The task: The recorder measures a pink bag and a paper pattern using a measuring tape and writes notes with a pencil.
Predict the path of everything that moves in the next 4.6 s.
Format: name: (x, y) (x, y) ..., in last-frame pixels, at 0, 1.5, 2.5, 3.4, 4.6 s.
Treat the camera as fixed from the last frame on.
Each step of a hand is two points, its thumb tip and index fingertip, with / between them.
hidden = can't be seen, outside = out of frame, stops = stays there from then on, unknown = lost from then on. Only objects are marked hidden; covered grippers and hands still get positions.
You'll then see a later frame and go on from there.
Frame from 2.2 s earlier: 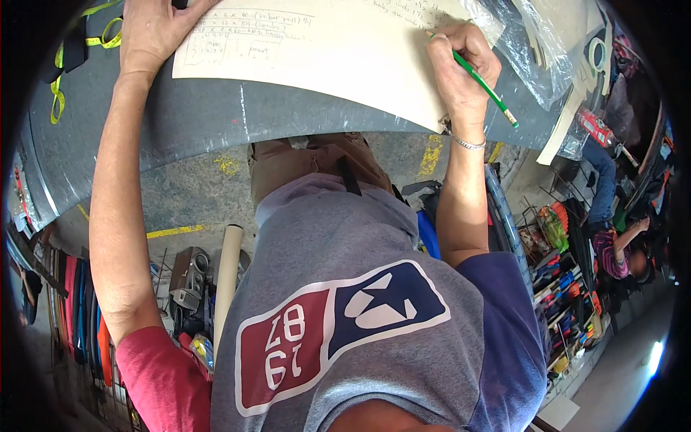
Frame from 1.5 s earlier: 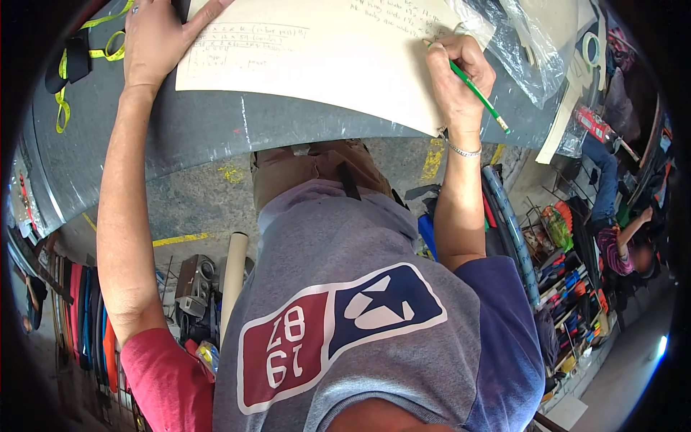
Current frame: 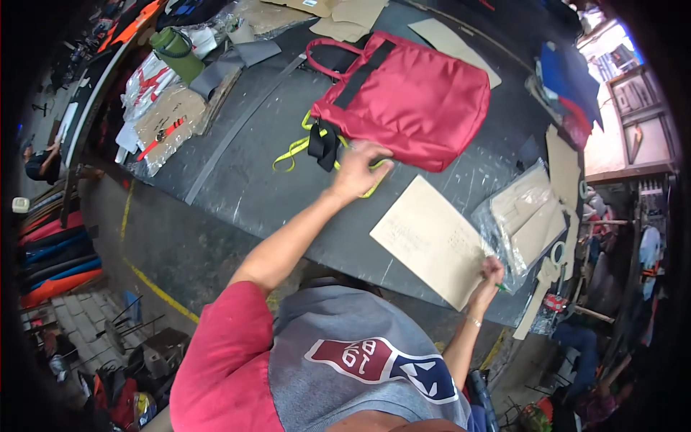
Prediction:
green pencil: (499, 285) (423, 253) (462, 271) (516, 294) (551, 322)
pink bag with black strap: (408, 102) (446, 105) (404, 152) stops
yellow measuring tape: (302, 146) (302, 146) (302, 146) (326, 143) (411, 267)
left hand: (394, 165)/(391, 154) (491, 174)/(495, 171) (351, 173)/(350, 166) (362, 201)/(362, 193) (384, 262)/(384, 256)
right hand: (502, 266)/(496, 259) (416, 245)/(426, 248) (458, 268)/(455, 264) (507, 280)/(505, 273) (546, 306)/(537, 299)

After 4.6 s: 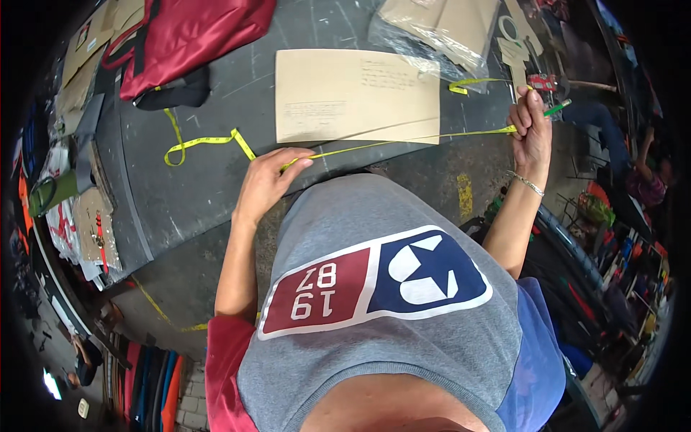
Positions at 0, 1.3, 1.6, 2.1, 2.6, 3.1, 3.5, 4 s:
green pencil: (555, 109) (661, 201) (617, 176) (406, 132) (427, 128) (435, 116) (461, 112) (458, 106)
yellow measuring tape: (324, 154) (621, 187) (559, 281) (424, 190) (441, 200) (453, 195) (486, 177) (484, 177)
left hand: (313, 162)/(312, 155) (125, 143)/(136, 130) (201, 194)/(225, 146) (309, 162)/(299, 127) (327, 100)/(339, 76) (328, 116)/(319, 93) (320, 131)/(303, 110) (318, 131)/(303, 110)
right hand: (536, 93)/(519, 88) (656, 176)/(653, 175) (635, 197)/(634, 204) (405, 134)/(397, 117) (423, 137)/(409, 127) (432, 129)/(425, 123) (452, 119)/(454, 124) (451, 113)/(453, 115)

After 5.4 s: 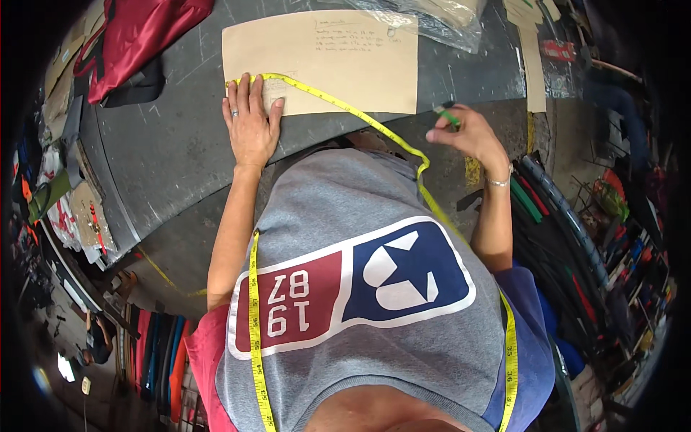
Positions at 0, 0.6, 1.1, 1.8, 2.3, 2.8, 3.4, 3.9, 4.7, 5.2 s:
green pencil: (448, 117) (418, 63) (410, 65) (414, 69) (415, 71) (416, 73) (421, 71) (422, 73) (430, 74) (431, 75)
yellow measuring tape: (426, 194) (423, 181) (420, 167) (429, 163) (427, 166) (429, 164) hidden hidden hidden (436, 164)
right hand: (436, 134)/(443, 128) (391, 48)/(384, 49) (380, 56)/(386, 52) (386, 56)/(393, 57) (389, 57)/(394, 58) (389, 59)/(396, 61) (393, 57)/(397, 58) (395, 58)/(401, 60) (400, 59)/(405, 61) (404, 59)/(410, 62)

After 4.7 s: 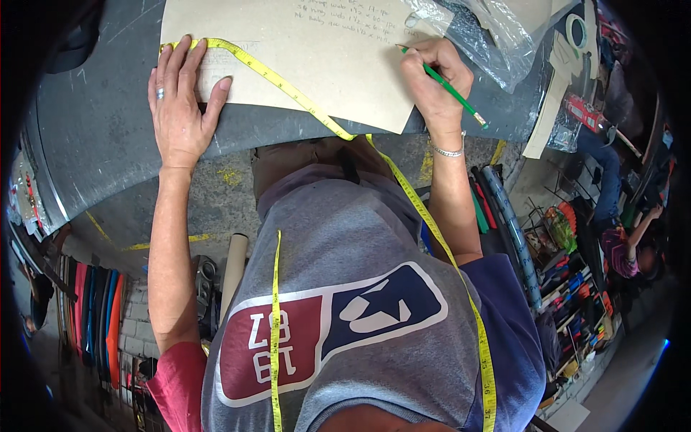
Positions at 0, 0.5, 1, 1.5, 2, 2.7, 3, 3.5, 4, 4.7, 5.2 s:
green pencil: (445, 84) (446, 85) (449, 86) (456, 71) (409, 56) (394, 29) (375, 31) (373, 35) (378, 30) (382, 46) (379, 44)
yellow measuring tape: hidden (419, 194) (415, 194) (411, 194) (397, 185) (390, 188) (399, 182) (403, 184) (403, 175) (409, 185) (401, 171)
right hand: (414, 53)/(421, 58) (419, 53)/(426, 60) (419, 54)/(428, 62) (430, 41)/(441, 44) (373, 34)/(387, 30) (352, 14)/(361, 11) (342, 18)/(349, 14) (341, 19)/(351, 16) (343, 16)/(355, 14) (340, 28)/(352, 31) (339, 28)/(349, 30)

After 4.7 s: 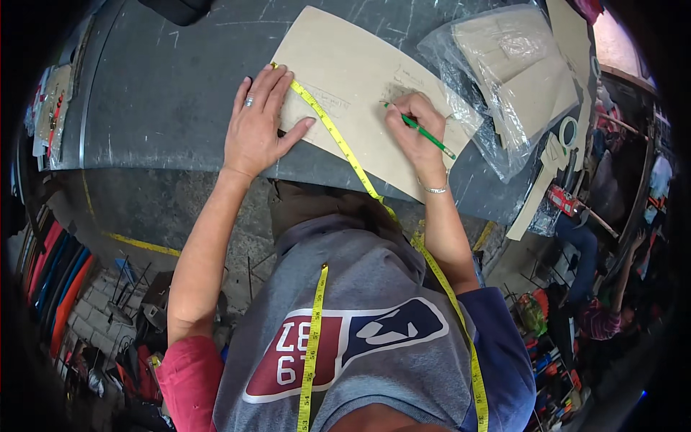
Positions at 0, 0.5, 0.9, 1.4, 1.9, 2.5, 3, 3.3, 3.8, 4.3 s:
yellow measuring tape: (417, 243) (414, 230) (411, 228) (407, 228) (408, 228) (409, 228) (412, 228) (414, 227) hidden hidden
right hand: (395, 107)/(403, 112) (394, 107)/(401, 111) (395, 108)/(404, 113) (396, 108)/(406, 113) (400, 108)/(408, 115) (403, 108)/(409, 114) (407, 112)/(413, 120) stops

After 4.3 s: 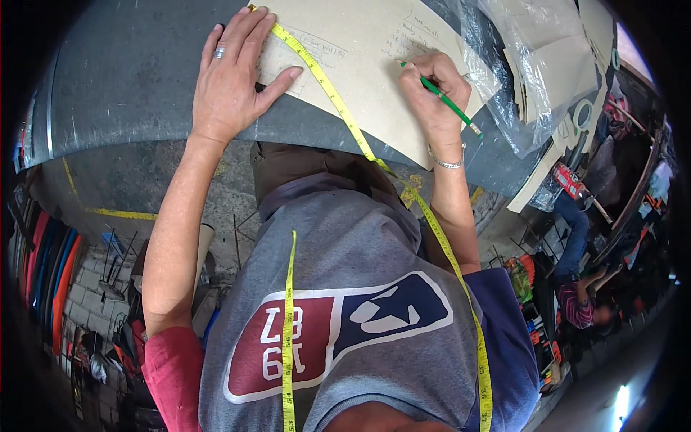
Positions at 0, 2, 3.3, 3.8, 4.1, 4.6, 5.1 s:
green pencil: (441, 96) (442, 94) (441, 100) (445, 102) (451, 101) (472, 104) (468, 111)
yellow measuring tape: hidden (412, 196) (427, 204) (417, 203) (411, 202) (416, 206) hidden
right hand: (413, 68)/(422, 77) (413, 64)/(422, 68) (412, 69)/(421, 78) (416, 70)/(427, 80) (421, 70)/(429, 80) (450, 71)/(464, 75) (446, 79)/(458, 81)

